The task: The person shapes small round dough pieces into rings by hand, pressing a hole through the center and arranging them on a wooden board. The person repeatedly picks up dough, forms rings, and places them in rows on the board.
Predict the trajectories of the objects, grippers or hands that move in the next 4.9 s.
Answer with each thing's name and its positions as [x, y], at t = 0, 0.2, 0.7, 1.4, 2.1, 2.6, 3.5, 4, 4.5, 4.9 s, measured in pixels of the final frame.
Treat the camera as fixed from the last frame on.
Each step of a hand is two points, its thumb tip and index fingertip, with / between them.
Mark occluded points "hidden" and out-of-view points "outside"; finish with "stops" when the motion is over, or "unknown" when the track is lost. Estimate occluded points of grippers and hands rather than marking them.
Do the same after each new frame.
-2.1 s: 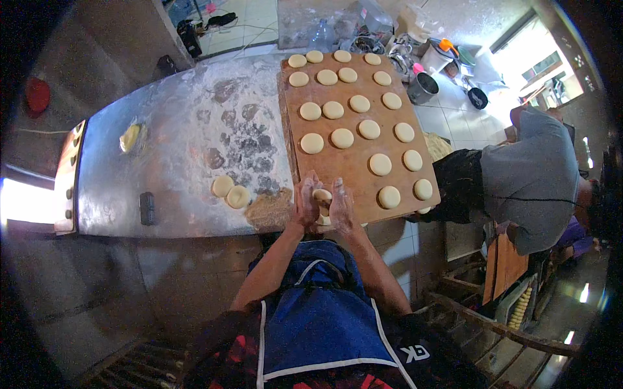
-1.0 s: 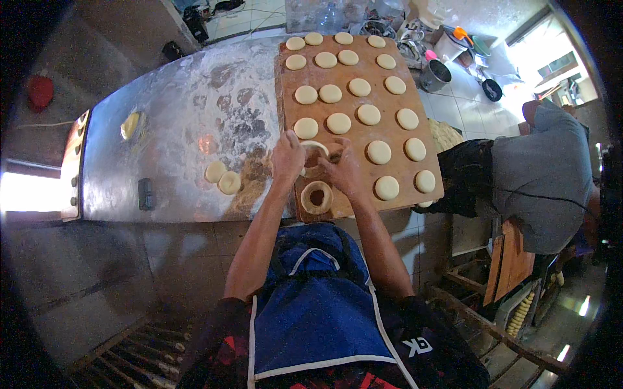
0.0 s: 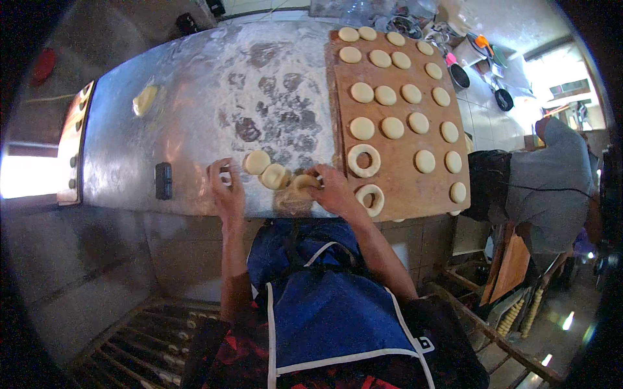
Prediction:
round dough piece: [306, 185] [297, 183] [285, 168] [277, 170] [302, 174] [332, 177] [406, 202] stops
round dough piece: [424, 161] [424, 161] [424, 161] [424, 161] [424, 161] [424, 161] [424, 161] [421, 157] [319, 184] [290, 184]
left hand: [232, 165]/[228, 161] [256, 171]/[253, 167] [282, 173]/[281, 166] [260, 149]/[267, 147] [292, 150]/[298, 156] [313, 147]/[326, 163] [405, 171]/[398, 179] [404, 183]/[403, 173] [228, 150]/[226, 147] [275, 180]/[271, 175]
right hand: [308, 189]/[311, 175] [306, 175]/[310, 166] [286, 175]/[302, 156] [313, 154]/[289, 167] [309, 170]/[306, 171] [351, 169]/[339, 171] [411, 206]/[422, 197] [417, 157]/[427, 146] [322, 191]/[325, 177] [297, 191]/[305, 184]

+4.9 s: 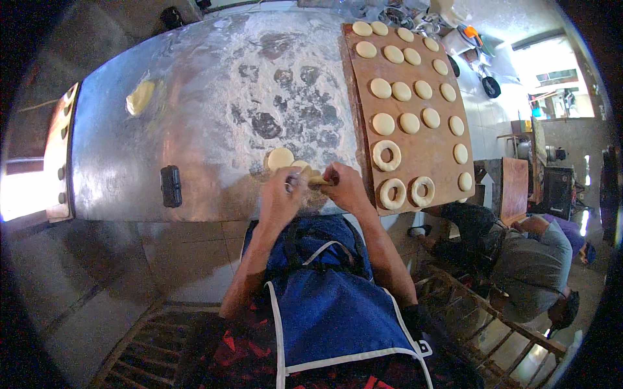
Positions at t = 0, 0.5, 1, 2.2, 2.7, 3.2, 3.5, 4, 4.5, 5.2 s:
round dough piece: [315, 181] [312, 173] [330, 170] [397, 172] [427, 155] [416, 155] stops
round dough piece: [465, 182] [465, 182] [465, 182] [465, 182] [465, 182] [462, 180] [460, 184] [311, 135] [307, 142] [308, 158]
left hand: [302, 178]/[296, 173] [310, 171]/[305, 158] [312, 154]/[308, 143] [389, 146]/[392, 157] [411, 127]/[409, 138] [418, 148]/[413, 138] [360, 140]/[355, 130] [260, 159]/[256, 151] [303, 144]/[298, 140] [288, 143]/[290, 138]
right hand: [322, 188]/[330, 181] [312, 184]/[324, 161] [364, 149]/[339, 163] [414, 163]/[391, 171] [425, 163]/[428, 157] [459, 179]/[471, 175] [456, 185]/[462, 182] [313, 128]/[321, 117] [310, 149]/[323, 129] [339, 132]/[313, 151]

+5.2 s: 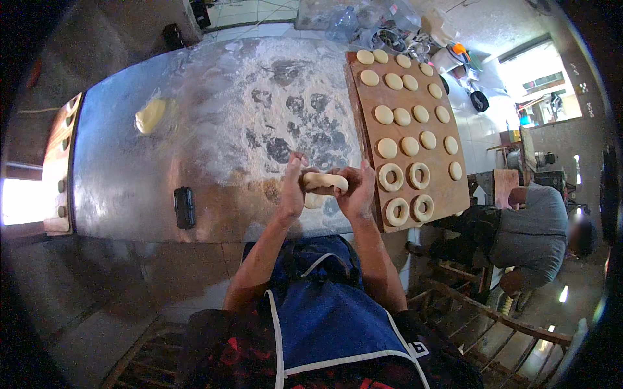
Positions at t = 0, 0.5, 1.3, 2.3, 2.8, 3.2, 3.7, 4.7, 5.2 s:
round dough piece: [325, 182] [358, 179] [407, 191] [445, 206] [449, 209] [456, 215] [447, 202] stops
round dough piece: [455, 170] [455, 170] [455, 170] [455, 170] [455, 170] [455, 170] [455, 170] [354, 201] [354, 198]
left hand: [305, 168]/[306, 163] [343, 162]/[343, 169] [398, 174]/[396, 173] [437, 181]/[438, 188] [435, 180]/[440, 194] [454, 207]/[446, 202] [440, 190]/[439, 186] [278, 175]/[274, 169] [353, 203]/[347, 194]
right hand: [352, 158]/[329, 175] [381, 161]/[350, 171] [413, 184]/[389, 185] [450, 200]/[428, 201] [465, 210]/[440, 208] [465, 212]/[447, 209] [445, 210]/[459, 202] [357, 196]/[358, 188] [357, 203]/[372, 186]

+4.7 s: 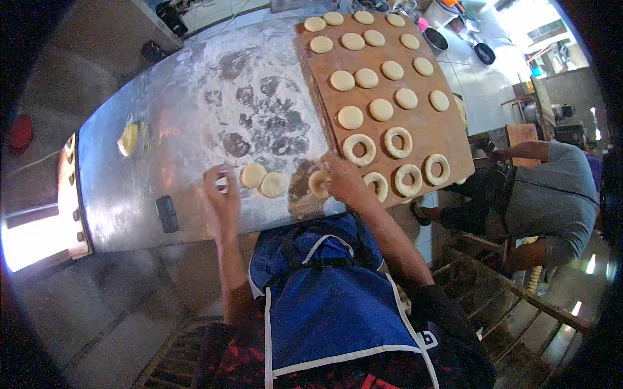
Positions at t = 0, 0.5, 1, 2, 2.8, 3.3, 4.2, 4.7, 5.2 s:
round dough piece: [320, 183] [312, 181] [309, 190] [381, 165] [433, 160] [466, 168] [463, 160] stops
round dough piece: [273, 184] [273, 184] [273, 184] [273, 184] [273, 184] [273, 184] [282, 173] [288, 167] [277, 175]
left hand: [230, 172]/[226, 166] [310, 188]/[306, 178] [307, 186]/[303, 166] [370, 141]/[372, 148] [423, 132]/[428, 146] [456, 134]/[455, 149] [288, 173]/[280, 162] [285, 172]/[281, 158] [271, 174]/[265, 155]
right hand: [325, 177]/[326, 167] [321, 186]/[335, 164] [314, 201]/[312, 172] [389, 151]/[376, 162] [442, 157]/[432, 155] [469, 170]/[467, 167] [446, 189]/[452, 180] [302, 174]/[300, 156] [276, 183]/[280, 145]

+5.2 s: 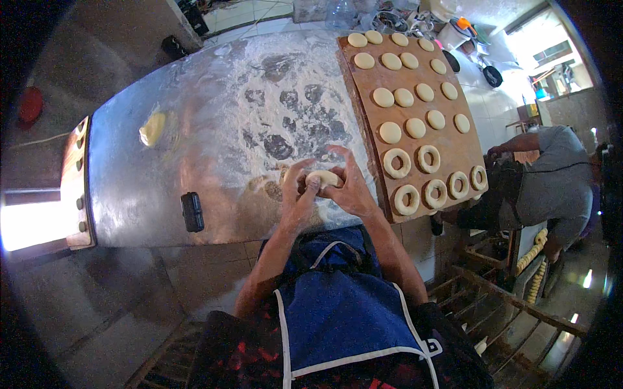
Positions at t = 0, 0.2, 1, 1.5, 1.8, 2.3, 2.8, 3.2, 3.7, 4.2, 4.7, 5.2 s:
round dough piece: [323, 180] [321, 187] [340, 179] [382, 171] [417, 171] [450, 154] stops
round dough piece: [461, 124] [461, 124] [461, 124] [461, 124] [461, 124] [461, 124] [456, 125] [381, 126] [285, 143] [304, 152] [325, 155] [369, 148]
round dough piece: [416, 127] [416, 127] [416, 127] [416, 127] [416, 127] [416, 127] [414, 129] [320, 147] [293, 179] stops
left hand: [318, 178]/[312, 160] [320, 188]/[311, 162] [325, 160]/[329, 171] [376, 154]/[374, 162] [404, 146]/[409, 155] [446, 137]/[439, 135] [409, 129]/[405, 116] [321, 155]/[310, 141] [276, 160]/[266, 153] [306, 157]/[299, 151] [321, 162]/[313, 145] [342, 131]/[349, 144]
right hand: [323, 188]/[330, 151] [327, 174]/[323, 158] [355, 165]/[347, 171] [398, 158]/[379, 162] [435, 158]/[419, 173] [458, 160]/[471, 152] [454, 127]/[456, 121] [381, 134]/[385, 120] [293, 146]/[295, 131] [313, 158]/[321, 138] [335, 134]/[332, 142] [388, 125]/[361, 142]

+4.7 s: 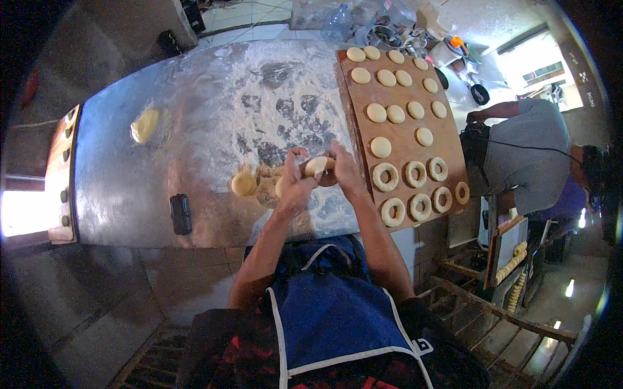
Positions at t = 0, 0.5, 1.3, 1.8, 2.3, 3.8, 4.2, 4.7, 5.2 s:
round dough piece: [319, 166] [363, 162] [424, 163] [457, 165] [471, 164] [457, 164] stops
round dough piece: [381, 147] [381, 147] [381, 147] [381, 147] [381, 147] [268, 140] [267, 134] stops
round dough piece: [423, 136] [423, 136] [423, 136] [423, 136] [423, 136] [299, 139] [307, 153] [329, 167] [341, 168]
left hand: [314, 173]/[307, 155] [336, 143]/[342, 156] [389, 140]/[404, 147] [433, 145]/[431, 157] [454, 145]/[445, 146] [277, 141]/[266, 133] [305, 152]/[304, 145] [308, 152]/[307, 148] [314, 146]/[326, 154]
right hand: [330, 146]/[324, 153] [381, 141]/[353, 155] [428, 154]/[412, 169] [456, 165]/[443, 172] [459, 172]/[472, 166] [306, 137]/[308, 126] [311, 163]/[316, 142] [357, 146]/[333, 160] [361, 151]/[343, 161]

